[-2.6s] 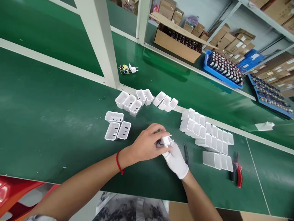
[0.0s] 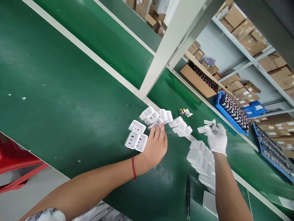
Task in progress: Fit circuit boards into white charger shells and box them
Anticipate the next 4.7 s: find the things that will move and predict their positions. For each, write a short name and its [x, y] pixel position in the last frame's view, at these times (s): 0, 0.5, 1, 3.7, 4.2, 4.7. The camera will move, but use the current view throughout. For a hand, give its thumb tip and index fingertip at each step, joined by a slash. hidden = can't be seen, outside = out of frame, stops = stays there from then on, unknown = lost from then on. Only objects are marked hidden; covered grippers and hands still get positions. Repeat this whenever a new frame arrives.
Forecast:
white charger shell with board and plug: [205, 129] [225, 146] [257, 173] stops
white charger shell: [156, 124] [163, 137] [172, 153] [174, 158] [174, 158] [179, 158]
circuit board with white plug cap: [183, 112] [183, 112] [191, 116] hidden [177, 165] [176, 161]
left hand: [161, 146]/[165, 132] [169, 155]/[175, 141] [166, 164]/[178, 145] [169, 170]/[176, 155] [170, 170]/[176, 155] [176, 176]/[184, 150]
right hand: [206, 126]/[217, 124] [198, 116]/[206, 116] [192, 113]/[194, 113] unknown

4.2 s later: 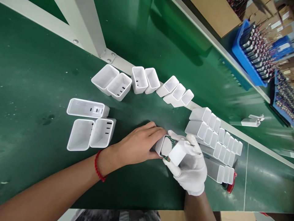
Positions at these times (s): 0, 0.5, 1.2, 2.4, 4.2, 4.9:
white charger shell: [162, 146] [163, 148] [159, 143] [158, 144] [198, 80] [264, 115]
circuit board with white plug cap: [169, 148] [167, 144] [166, 144] [163, 142] [206, 71] [271, 111]
white charger shell: [102, 133] [102, 133] [102, 133] [102, 133] [102, 133] [141, 121]
left hand: [160, 153]/[167, 136] [166, 165]/[177, 130] [164, 158]/[172, 147] [164, 158]/[166, 145] [162, 152]/[158, 151] [162, 174]/[157, 171]
right hand: [165, 159]/[185, 134] [166, 164]/[173, 133] [169, 149]/[172, 126] [171, 152]/[170, 130] [199, 65]/[210, 60] [137, 132]/[144, 119]

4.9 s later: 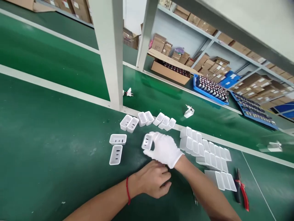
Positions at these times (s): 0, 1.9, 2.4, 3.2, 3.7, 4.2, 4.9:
white charger shell: [147, 142] [164, 154] [164, 155] stops
circuit board with white plug cap: [126, 93] [169, 105] [177, 155] [169, 151] [167, 151] [168, 149] [167, 148]
left hand: [169, 182]/[165, 181] [160, 161]/[165, 146] [163, 163]/[166, 148] stops
right hand: [146, 150]/[149, 141] [166, 112]/[169, 105] [180, 162]/[176, 149] [174, 158]/[172, 153] [172, 158]/[171, 155] [174, 156]/[172, 154] [173, 155]/[172, 152]

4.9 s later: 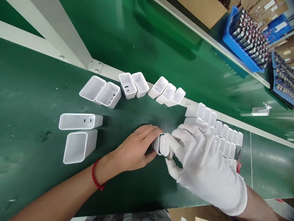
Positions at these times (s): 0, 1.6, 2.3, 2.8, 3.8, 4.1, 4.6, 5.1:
white charger shell: [159, 144] [148, 153] [157, 144] [155, 144] [168, 136] [188, 84] [185, 76] [249, 103]
circuit board with white plug cap: [165, 145] [166, 158] [159, 145] [156, 144] [161, 135] [191, 70] [191, 67] [277, 99]
white charger shell: [79, 146] [79, 146] [79, 146] [79, 146] [79, 146] [79, 146] [79, 146] [87, 144]
left hand: [155, 148]/[164, 135] [159, 157]/[168, 140] [160, 159]/[166, 152] [158, 155]/[164, 149] [151, 144]/[147, 113] [150, 137]/[150, 115] [160, 154]/[157, 148] unknown
right hand: [173, 149]/[171, 145] [152, 155]/[154, 126] [167, 147]/[160, 127] [164, 153]/[163, 127] [160, 153]/[153, 129] [185, 79]/[189, 66] [182, 73]/[191, 65] [98, 158]/[100, 157]

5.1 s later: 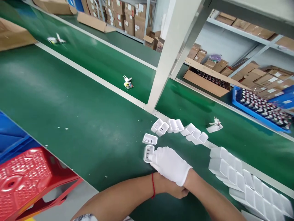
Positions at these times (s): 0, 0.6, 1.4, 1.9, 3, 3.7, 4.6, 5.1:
white charger shell: [149, 153] [190, 166] [186, 168] [189, 167] [194, 175] [187, 166] stops
circuit board with white plug cap: [128, 84] [128, 84] [128, 84] [128, 84] hidden [200, 167] [194, 165] [193, 166]
right hand: [154, 165]/[154, 164] [193, 174]/[189, 170] [185, 175]/[192, 156] [187, 173]/[192, 157] unknown

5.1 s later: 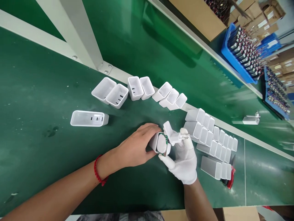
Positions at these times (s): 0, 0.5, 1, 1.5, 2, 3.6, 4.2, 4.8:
white charger shell: [157, 142] [157, 143] [155, 142] [157, 142] [154, 142] hidden [189, 79] [212, 81]
circuit board with white plug cap: [163, 143] [163, 141] [162, 138] [159, 138] [153, 138] hidden [193, 72] [214, 76]
white charger shell: [117, 96] [117, 96] [117, 96] [117, 96] [117, 96] [117, 96] [128, 109] [149, 127]
left hand: [154, 149]/[162, 133] [154, 149]/[164, 133] [156, 149]/[164, 132] [163, 141]/[162, 123] [155, 141]/[156, 127] [150, 136]/[152, 118] [143, 129]/[147, 116] [150, 136]/[158, 125]
right hand: [161, 154]/[182, 129] [167, 153]/[178, 125] [157, 144]/[166, 125] [159, 140]/[160, 125] [162, 136]/[160, 123] unknown

